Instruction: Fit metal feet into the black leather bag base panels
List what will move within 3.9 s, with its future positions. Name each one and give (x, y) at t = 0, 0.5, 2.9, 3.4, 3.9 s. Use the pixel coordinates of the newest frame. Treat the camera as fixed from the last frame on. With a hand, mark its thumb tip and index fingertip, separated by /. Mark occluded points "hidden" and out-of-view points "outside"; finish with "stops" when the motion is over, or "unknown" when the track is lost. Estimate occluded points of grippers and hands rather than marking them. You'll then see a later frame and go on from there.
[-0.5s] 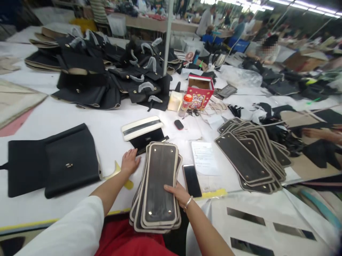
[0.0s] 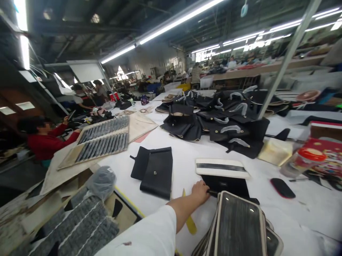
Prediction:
black bag piece with white striped flap: (223, 178) (236, 149) outside stops
left hand: (203, 190)/(204, 185) (246, 159)/(237, 153) unknown

